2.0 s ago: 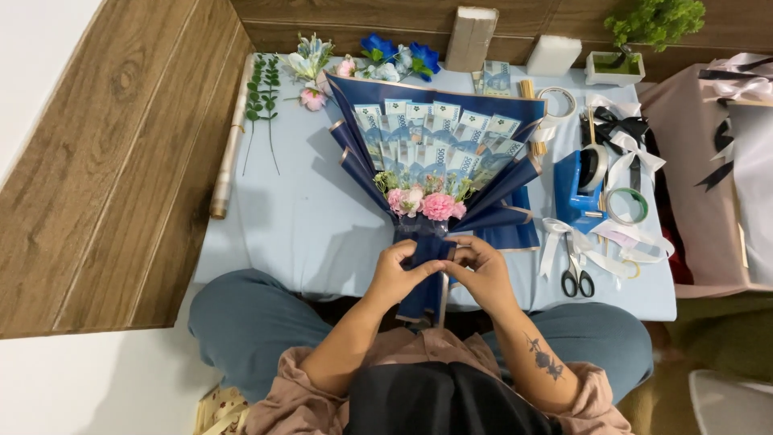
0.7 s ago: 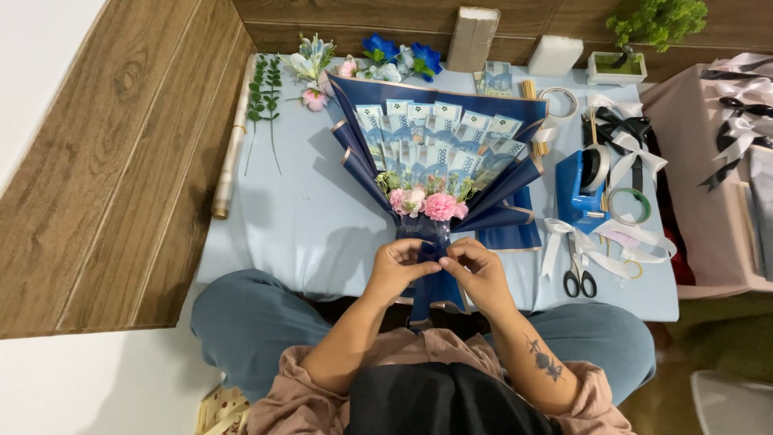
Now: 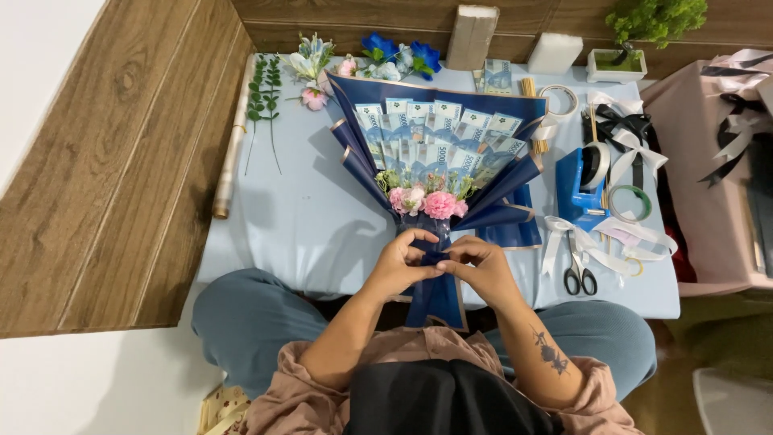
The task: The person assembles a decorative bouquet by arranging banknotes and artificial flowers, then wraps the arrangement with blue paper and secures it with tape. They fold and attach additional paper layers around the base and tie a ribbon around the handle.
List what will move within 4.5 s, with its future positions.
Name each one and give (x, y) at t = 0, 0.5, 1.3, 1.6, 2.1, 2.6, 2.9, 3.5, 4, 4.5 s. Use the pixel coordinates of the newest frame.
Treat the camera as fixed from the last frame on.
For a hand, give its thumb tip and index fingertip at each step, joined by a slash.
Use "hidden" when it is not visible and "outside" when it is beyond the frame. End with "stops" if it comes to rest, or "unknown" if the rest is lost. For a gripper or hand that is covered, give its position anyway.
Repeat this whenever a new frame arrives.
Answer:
pleated blue paper with gold trim: (436, 294) (433, 293) (392, 256) (384, 252) (389, 253) (368, 274) (367, 278) (400, 253) (364, 250) (383, 261)
left hand: (442, 273)/(436, 242) (442, 273)/(435, 245) (388, 228)/(374, 214) (379, 223)/(364, 209) (383, 223)/(369, 208) (366, 234)/(380, 211) (353, 229)/(375, 219) (392, 225)/(383, 209) (357, 217)/(347, 205) (390, 231)/(381, 211)
right hand: (436, 266)/(445, 263) (440, 262)/(447, 265) (593, 199)/(592, 208) (600, 204)/(600, 210) (592, 216)/(595, 226) (592, 216)/(597, 224) (594, 216)/(598, 225) (596, 215)/(600, 222) (595, 217)/(598, 227) (621, 213)/(628, 215)

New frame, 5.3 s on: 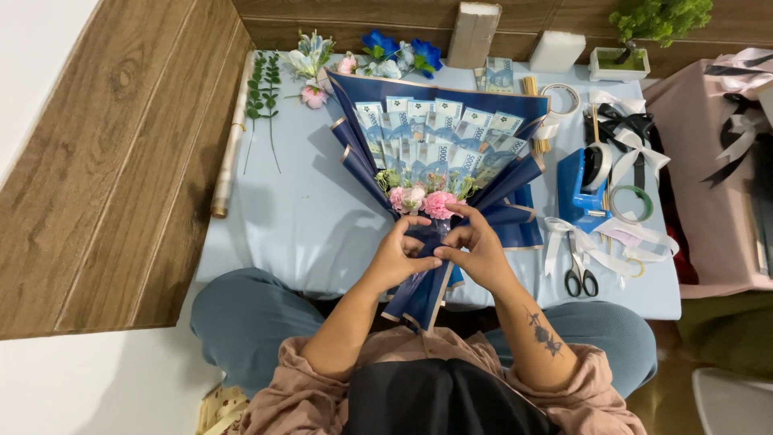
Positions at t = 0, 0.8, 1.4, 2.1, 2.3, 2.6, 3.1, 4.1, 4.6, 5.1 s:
pleated blue paper with gold trim: (420, 290) (423, 283) (425, 290) (417, 297) (428, 300) (444, 280) (436, 277) (382, 256) (385, 255) (410, 263)
left hand: (438, 263)/(429, 225) (438, 254)/(431, 233) (442, 260)/(434, 244) (450, 280)/(458, 253) (447, 276)/(449, 245) (445, 251)/(442, 243) (437, 249)/(434, 242) (383, 225)/(383, 222) (388, 225)/(387, 215) (417, 240)/(410, 222)
right hand: (435, 255)/(446, 206) (449, 260)/(457, 198) (443, 254)/(445, 209) (442, 273)/(430, 253) (444, 275)/(448, 259) (450, 253)/(452, 239) (472, 236)/(482, 209) (600, 207)/(604, 214) (592, 217)/(594, 229) (597, 213)/(594, 215)

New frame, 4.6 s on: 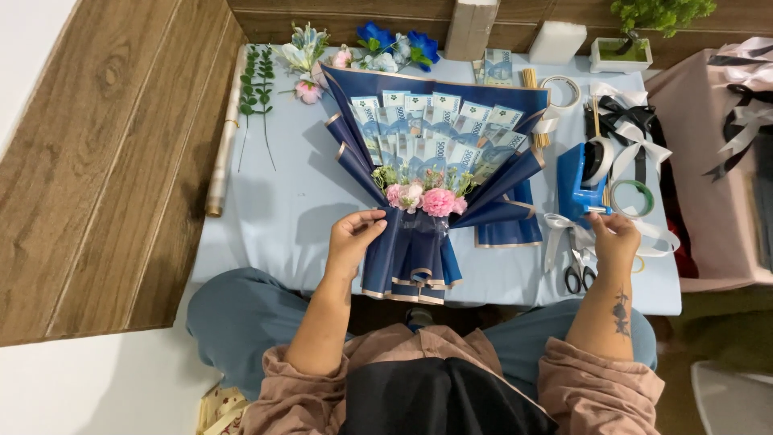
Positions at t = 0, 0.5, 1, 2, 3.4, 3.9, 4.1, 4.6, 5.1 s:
pleated blue paper with gold trim: (382, 254) (407, 262) (443, 297) (442, 263) stops
left hand: (384, 223)/(384, 213) (413, 238)/(407, 220) (459, 271)/(451, 245) (447, 245)/(437, 221) (443, 253)/(442, 234) stops
right hand: (591, 212)/(593, 224) (596, 209)/(594, 211) (466, 264)/(509, 218) (459, 235)/(498, 197) (454, 232)/(499, 203) (468, 229)/(508, 207) (471, 225)/(485, 209) (459, 228)/(456, 212) (443, 230)/(446, 199)

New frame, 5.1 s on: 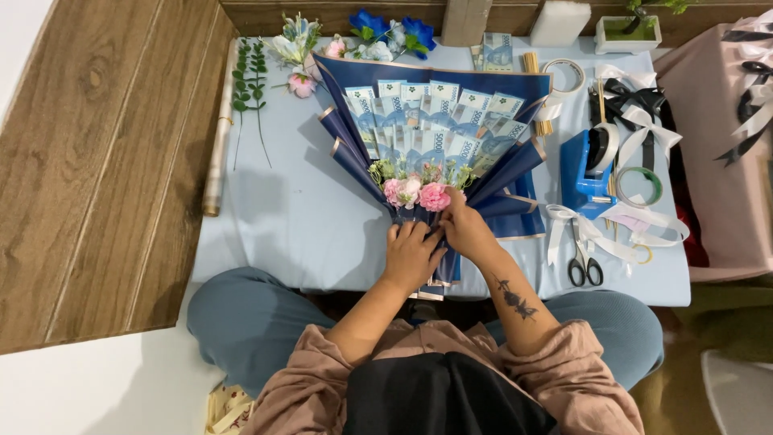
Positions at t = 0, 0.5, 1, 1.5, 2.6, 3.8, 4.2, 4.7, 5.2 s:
right hand: (442, 226)/(444, 194) (442, 226)/(442, 188) (444, 224)/(443, 189) (461, 228)/(474, 230) (453, 230)/(460, 230) (454, 227)/(461, 225) (453, 229)/(457, 228) (460, 222)/(462, 229) (454, 224)/(456, 224)

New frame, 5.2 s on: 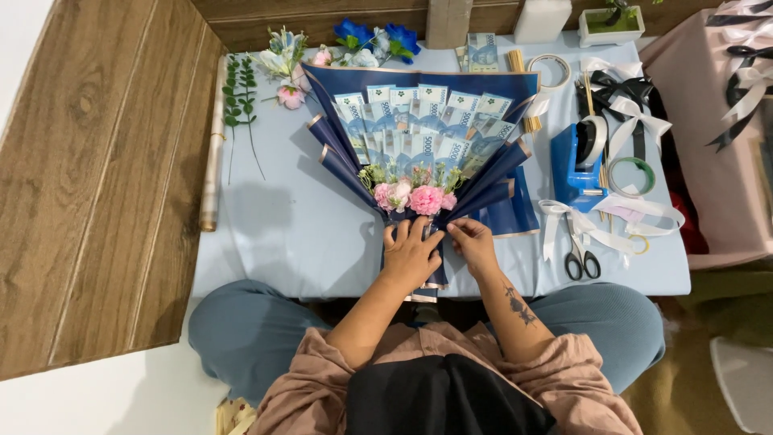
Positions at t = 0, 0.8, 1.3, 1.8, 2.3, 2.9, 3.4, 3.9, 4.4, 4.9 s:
banknote and flower bouquet in blue wrapping: (418, 163) (418, 163) (417, 163) (413, 163) (401, 138) (406, 146) (410, 145) (398, 151) (388, 150) (374, 149)
pleated blue paper with gold trim: (435, 262) (434, 262) (420, 254) (409, 254) (393, 276) (383, 285) stops
left hand: (435, 254)/(438, 237) (435, 253)/(440, 235) (419, 243)/(400, 219) (420, 239)/(394, 224) (404, 262)/(391, 215) (414, 261)/(406, 223) (419, 250)/(406, 213) (404, 248)/(398, 210) (401, 246)/(396, 211) (395, 244)/(388, 208)
right hand: (448, 225)/(449, 224) (451, 228)/(450, 225) (445, 226)/(446, 227) (438, 225)/(441, 222) (422, 240)/(435, 216) (420, 248)/(436, 229) (418, 247)/(435, 233) (610, 167)/(609, 168) (591, 181)/(596, 190) (595, 199)/(600, 208)

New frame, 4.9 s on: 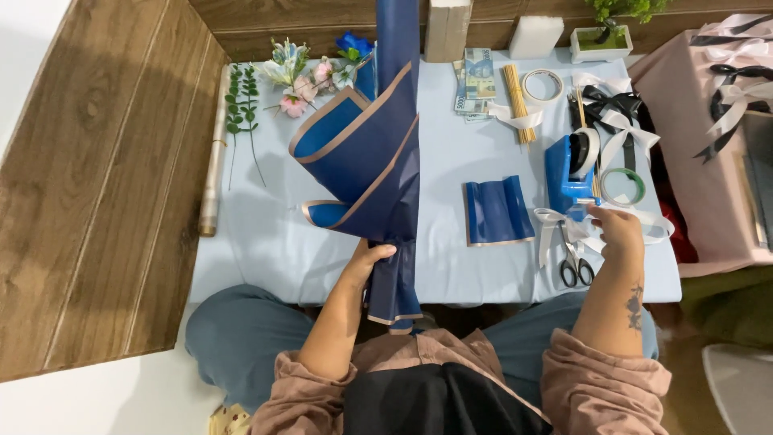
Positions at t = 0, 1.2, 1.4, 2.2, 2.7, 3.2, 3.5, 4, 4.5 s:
banknote and flower bouquet in blue wrapping: (374, 155) (398, 152) (395, 149) (409, 146) (410, 145) (409, 145) (407, 144) (418, 152) (397, 170)
pleated blue paper with gold trim: (380, 290) (392, 291) (394, 290) (400, 291) (398, 291) (399, 291) (401, 286) (423, 267) (419, 267)
left hand: (395, 248)/(388, 213) (413, 247)/(397, 216) (415, 245)/(400, 220) (420, 251)/(403, 216) (421, 251)/(406, 224) (419, 250)/(403, 213) (417, 247)/(390, 211) (385, 243)/(379, 214) (398, 244)/(384, 228)
right hand: (588, 205)/(593, 214) (436, 251)/(425, 205) (423, 247)/(407, 207) (422, 248)/(422, 204) (424, 245)/(434, 202) (424, 248)/(449, 190) (442, 227)/(458, 197) (444, 256)/(461, 208) (458, 236)/(465, 221)

